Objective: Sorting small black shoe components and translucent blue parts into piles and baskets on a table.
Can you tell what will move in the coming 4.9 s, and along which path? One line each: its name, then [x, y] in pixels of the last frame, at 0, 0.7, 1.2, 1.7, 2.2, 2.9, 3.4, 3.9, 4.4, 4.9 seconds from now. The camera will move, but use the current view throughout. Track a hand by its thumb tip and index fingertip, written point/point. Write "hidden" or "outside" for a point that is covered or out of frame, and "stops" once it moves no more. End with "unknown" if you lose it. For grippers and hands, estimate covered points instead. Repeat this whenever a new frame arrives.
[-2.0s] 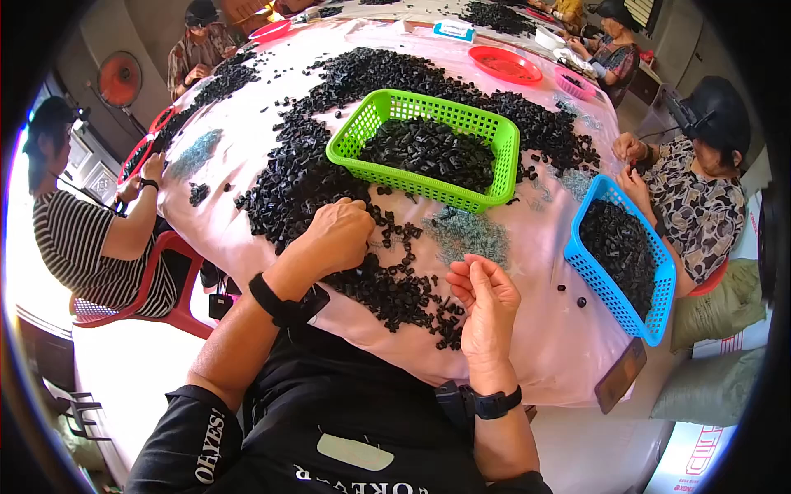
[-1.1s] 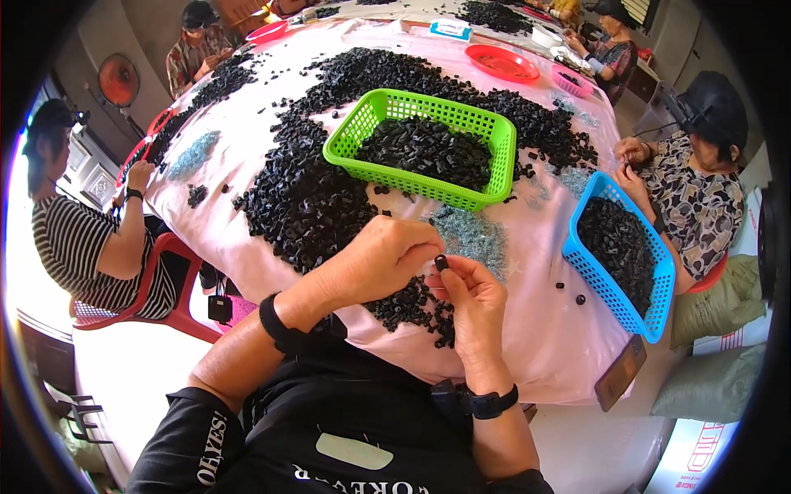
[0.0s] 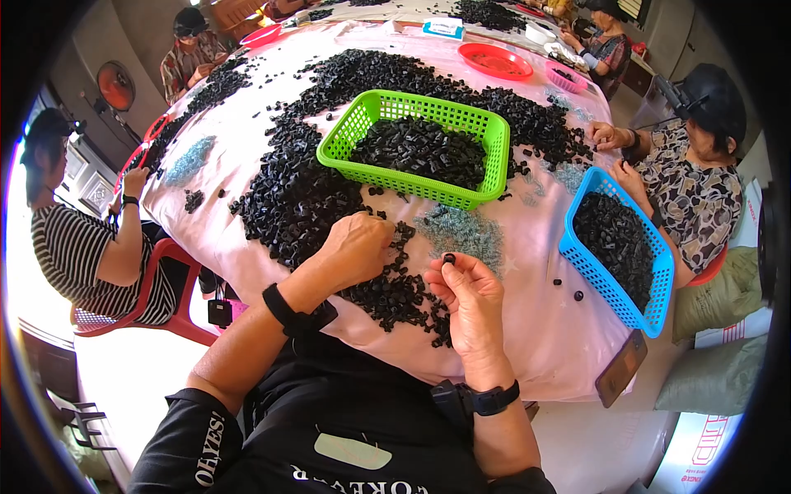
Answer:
left hand: [375, 250]/[378, 246] [380, 255]/[377, 251] [419, 252]/[423, 245] [431, 266]/[434, 261] [431, 261]/[431, 254] [440, 254]/[438, 249] [434, 251]/[438, 245] [437, 257]/[440, 251] [442, 257]/[442, 251] [438, 272]/[441, 263]
right hand: [447, 264]/[444, 257] [445, 263]/[441, 258] [434, 270]/[433, 259] [431, 270]/[429, 259] [432, 269]/[427, 260] [437, 266]/[430, 257] [440, 267]/[433, 258] stops

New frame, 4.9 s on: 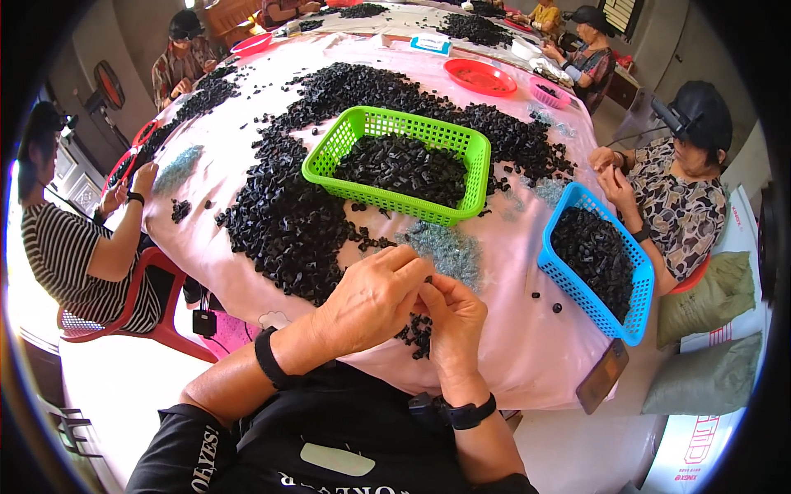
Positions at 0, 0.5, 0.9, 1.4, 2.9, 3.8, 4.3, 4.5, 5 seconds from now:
small black plastic cap: hidden [417, 290] [422, 287] [421, 284] [435, 283] [432, 282] [431, 286] [438, 278] [437, 277]
left hand: [417, 287]/[420, 278] [407, 303]/[412, 280] [418, 306]/[425, 272] [414, 296]/[421, 270] [423, 294]/[429, 276] [425, 293]/[435, 266] [425, 295]/[436, 272] [410, 268]/[412, 244] [347, 262]/[346, 264]
right hand: [423, 282]/[418, 274] [427, 289]/[415, 281] [436, 284]/[420, 280] [433, 286]/[420, 281] [440, 281]/[431, 275] stops

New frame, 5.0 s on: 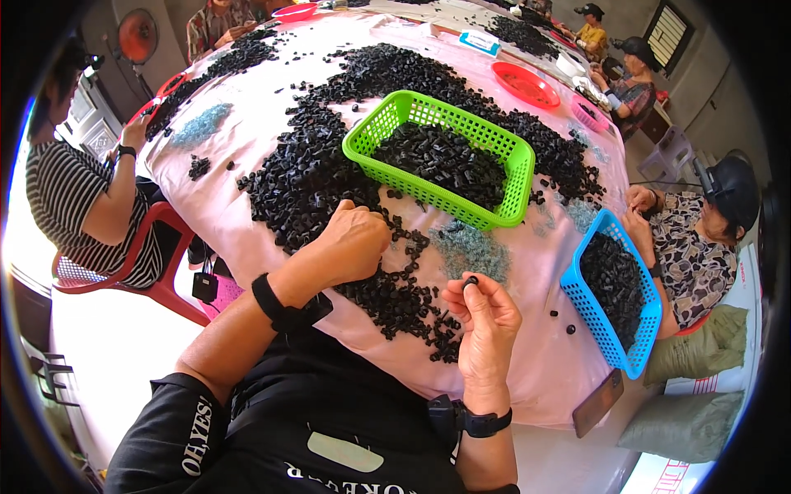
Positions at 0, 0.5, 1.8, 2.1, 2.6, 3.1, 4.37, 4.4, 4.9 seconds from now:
small black plastic cap: [471, 282] [462, 282] [451, 280] [453, 283] [458, 288] [454, 284] hidden hidden hidden
left hand: [374, 249]/[373, 251] [384, 254]/[381, 255] [451, 273]/[466, 260] [452, 279]/[473, 265] [456, 306]/[475, 271] [446, 299]/[464, 269] [415, 173]/[430, 139] [408, 170]/[424, 140] [381, 248]/[384, 245]
right hand: [470, 285]/[467, 274] [460, 286]/[458, 275] [446, 286]/[445, 274] [453, 284]/[446, 274] [465, 281]/[455, 275] [459, 282]/[446, 282] [472, 278]/[459, 272] stops

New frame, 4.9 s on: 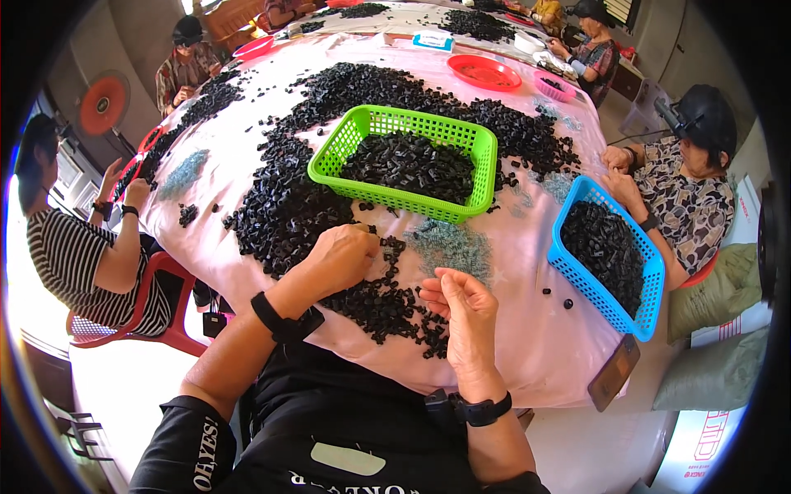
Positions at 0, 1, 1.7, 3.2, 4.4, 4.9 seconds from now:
left hand: [363, 259]/[366, 256] [363, 245]/[366, 241] [419, 278]/[419, 272] [380, 268]/[381, 266] [408, 281]/[407, 273] [415, 274]/[418, 276]
right hand: [446, 274]/[436, 271] [443, 274]/[433, 271] [431, 276]/[423, 271] [431, 287]/[430, 273] [411, 292]/[415, 267] [417, 289]/[419, 265]

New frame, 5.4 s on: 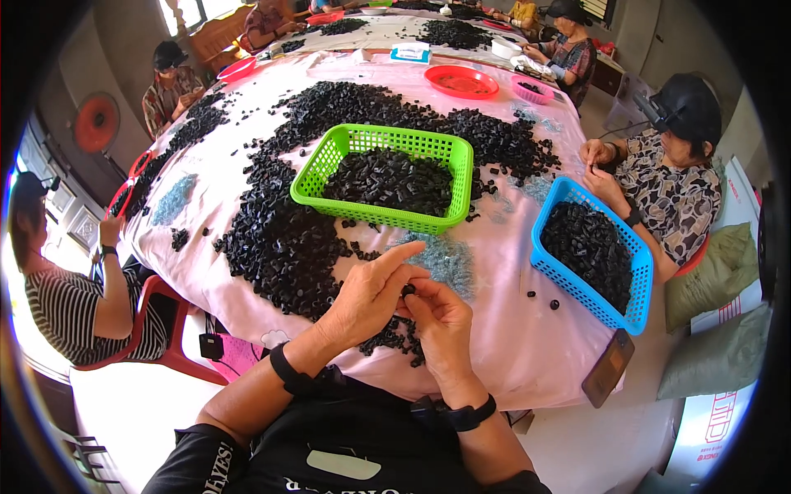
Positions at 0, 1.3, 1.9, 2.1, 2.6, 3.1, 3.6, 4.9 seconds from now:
small black plastic cap: [408, 290] [434, 279] [420, 283] [417, 289] [417, 289] [418, 289] [419, 289] [418, 281]
left hand: [410, 267]/[422, 247] [395, 290]/[392, 291] [414, 281]/[420, 271] [412, 279]/[419, 270] [417, 283]/[423, 274] [420, 283]/[427, 275] [418, 294]/[425, 276] [414, 294]/[419, 274]
right hand: [408, 295]/[407, 282] [435, 283]/[431, 274] [418, 290]/[412, 282] [418, 289]/[412, 281] [421, 288]/[414, 278] [424, 287]/[416, 280] [423, 288]/[415, 283] [420, 287]/[409, 283]

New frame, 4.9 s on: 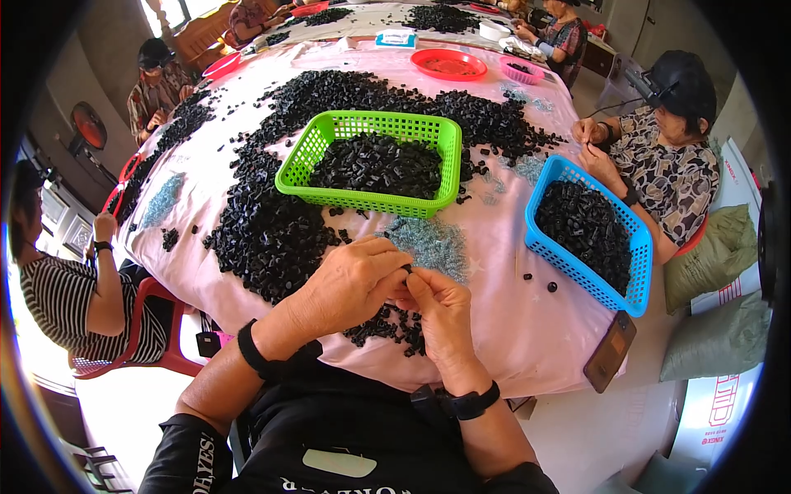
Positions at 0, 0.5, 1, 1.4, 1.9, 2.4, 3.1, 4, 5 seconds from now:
left hand: [402, 281]/[406, 261] [392, 254]/[395, 246] [396, 269]/[398, 259] [401, 292]/[407, 260] [405, 288]/[412, 265] [393, 290]/[392, 271] [308, 246]/[311, 236] [307, 264]/[315, 249] [339, 260]/[346, 244]
right hand: [409, 274]/[398, 270] [410, 273]/[397, 271] [407, 273]/[393, 278] [410, 272]/[394, 276] [417, 269]/[403, 274] [446, 260]/[432, 265] [436, 264]/[427, 265] stops

